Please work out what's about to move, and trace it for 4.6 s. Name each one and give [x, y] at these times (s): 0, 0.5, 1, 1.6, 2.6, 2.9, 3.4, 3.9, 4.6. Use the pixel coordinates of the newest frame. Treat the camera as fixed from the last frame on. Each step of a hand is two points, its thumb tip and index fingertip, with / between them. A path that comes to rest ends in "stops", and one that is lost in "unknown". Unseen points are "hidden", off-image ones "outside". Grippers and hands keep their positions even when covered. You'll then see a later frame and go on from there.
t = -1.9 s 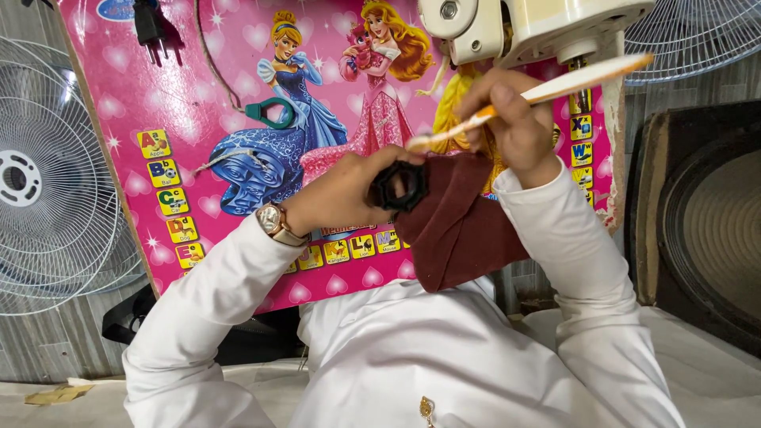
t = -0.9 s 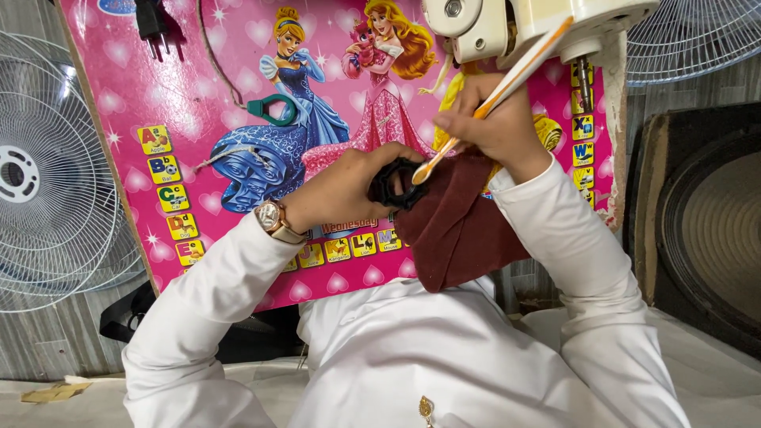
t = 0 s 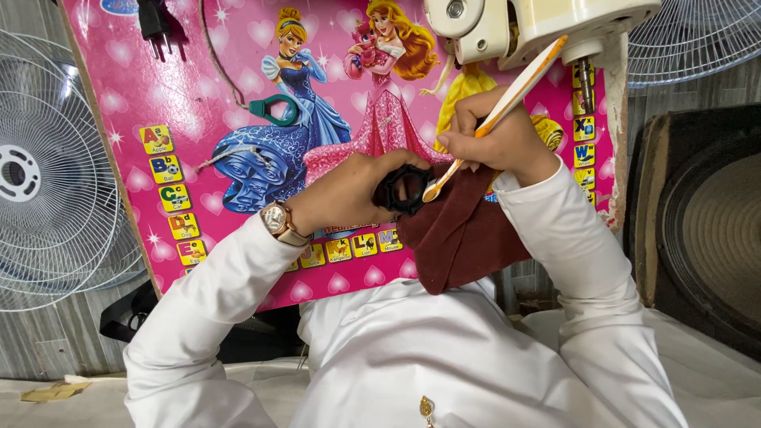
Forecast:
white and orange toothbrush: [496, 115] [487, 120] [488, 121] [519, 103] [522, 104] [544, 85] [523, 90] [511, 93] [475, 117]
black plastic ring nut: [404, 190] [404, 190] [405, 190] [403, 190] [405, 189] [410, 191] [421, 190] [410, 177] [400, 187]
left hand: [394, 211]/[422, 166] [395, 211]/[422, 168] [394, 212]/[420, 168] [387, 219]/[419, 171] [390, 218]/[424, 166] [395, 224]/[427, 152] [403, 229]/[429, 150] [384, 203]/[417, 151] [376, 208]/[414, 165]
right hand: [442, 143]/[477, 148] [437, 148]/[473, 152] [435, 151]/[472, 155] [461, 121]/[490, 129] [464, 120]/[496, 125] [490, 88]/[520, 102] [478, 86]/[499, 109] [462, 98]/[484, 120] [425, 134]/[455, 145]

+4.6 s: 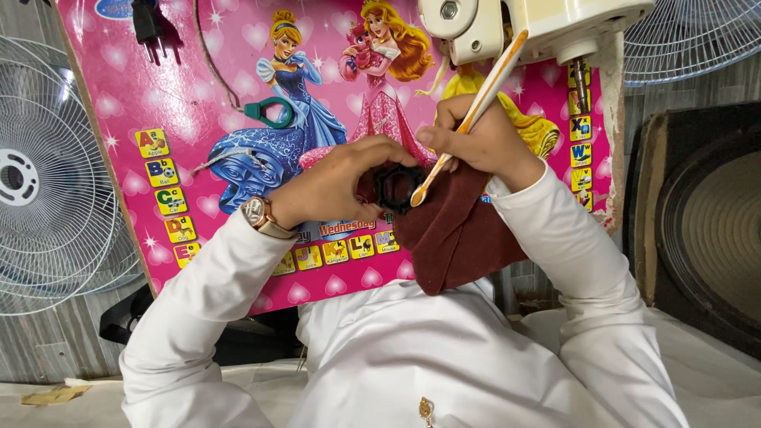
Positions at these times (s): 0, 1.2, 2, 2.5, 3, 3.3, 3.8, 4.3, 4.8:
white and orange toothbrush: [471, 118] [500, 103] [508, 98] [490, 103] [499, 98] [501, 100] [501, 100] [480, 113] [493, 97]
right hand: [421, 135]/[451, 146] [452, 114]/[474, 130] [459, 105]/[485, 121] [443, 114]/[467, 130] [451, 105]/[475, 126] [455, 105]/[479, 125] [452, 105]/[479, 127] [434, 126]/[463, 142] [447, 106]/[466, 125]

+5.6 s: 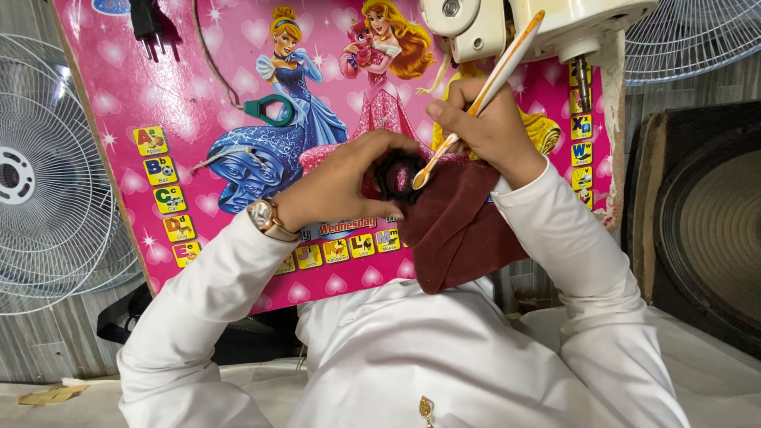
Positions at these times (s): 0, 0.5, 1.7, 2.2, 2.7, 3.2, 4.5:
white and orange toothbrush: [480, 100] [482, 108] [487, 108] [479, 113] [517, 87] [512, 91] [497, 91]
right hand: [434, 110]/[457, 129] [431, 115]/[455, 137] [442, 121]/[464, 136] [433, 128]/[460, 143] [464, 87]/[483, 113] [462, 92]/[484, 117] [451, 94]/[468, 119]

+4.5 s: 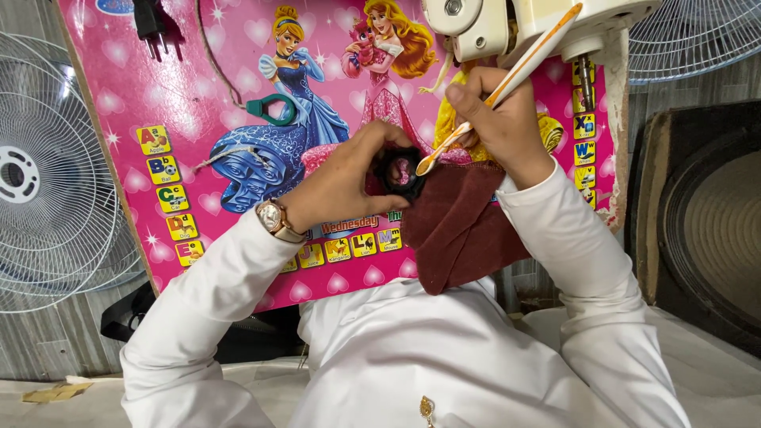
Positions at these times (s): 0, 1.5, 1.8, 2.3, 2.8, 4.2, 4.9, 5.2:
black plastic ring nut: [401, 171] [402, 175] [402, 179] [401, 189] [403, 189] [404, 191] [405, 179] [404, 175]
left hand: [398, 206]/[405, 145] [394, 205]/[400, 154] [390, 209]/[396, 154] [387, 218]/[399, 167] [388, 216]/[399, 169] [390, 219]/[400, 170] [377, 201]/[418, 153] [397, 214]/[415, 144]

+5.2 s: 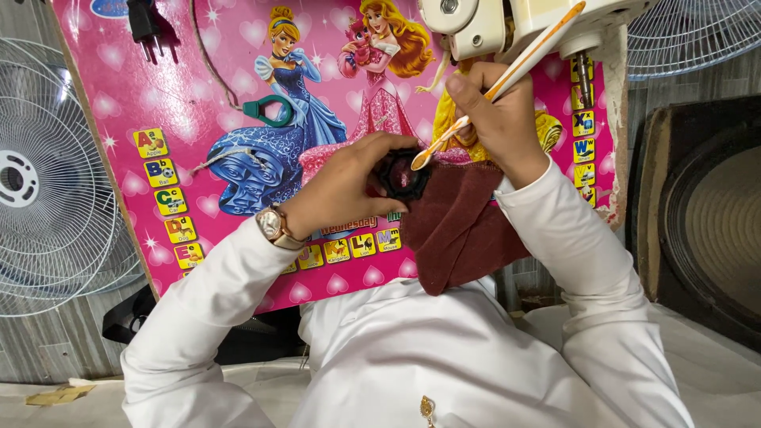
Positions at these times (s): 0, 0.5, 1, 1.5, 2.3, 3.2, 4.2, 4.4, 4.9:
white and orange toothbrush: [498, 86] [480, 104] [477, 106] [495, 93] [486, 108] [506, 88] [496, 88] stops
black plastic ring nut: [403, 174] [401, 188] [402, 189] [403, 188] [405, 189] [404, 188] [406, 180] stops
left hand: [397, 213]/[414, 143] [392, 216]/[414, 166] [393, 217]/[417, 167] [395, 215]/[415, 167] [394, 218]/[418, 167] [394, 216]/[416, 165] [405, 212]/[413, 148] [403, 212]/[410, 156] [401, 212]/[409, 158]
right hand: [454, 81]/[470, 112] [435, 115]/[451, 136] [434, 120]/[456, 139] [448, 94]/[461, 119] [441, 122]/[467, 139] [458, 88]/[473, 115] [450, 89]/[465, 117] stops

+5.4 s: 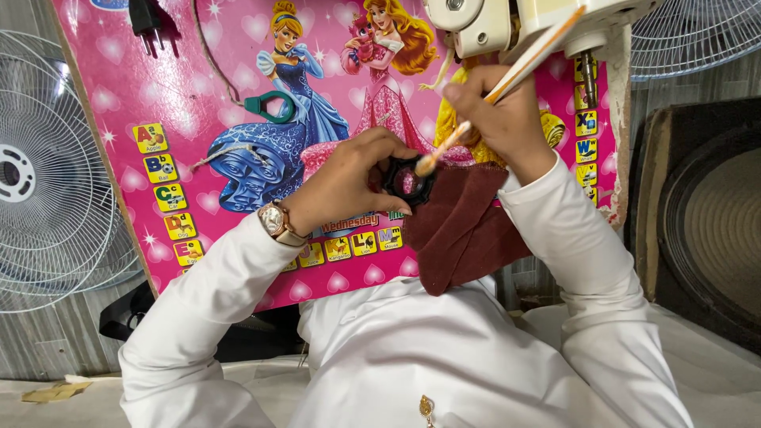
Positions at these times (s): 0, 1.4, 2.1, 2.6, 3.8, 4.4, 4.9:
white and orange toothbrush: [501, 89] [480, 110] [483, 111] [491, 99] [488, 105] [483, 116] [495, 100]
black plastic ring nut: [408, 181] [404, 196] [403, 198] [404, 196] [401, 199] [402, 201] [407, 203]
left hand: [404, 212]/[410, 159] [395, 210]/[418, 190] [397, 211]/[419, 193] [387, 198]/[416, 178] [395, 208]/[406, 193] [405, 208]/[406, 191] [402, 213]/[402, 196]
right hand: [451, 92]/[467, 115] [443, 114]/[470, 125] [447, 118]/[476, 131] [474, 87]/[475, 115] [452, 107]/[478, 121] [447, 115]/[461, 140] [476, 101]/[479, 111]

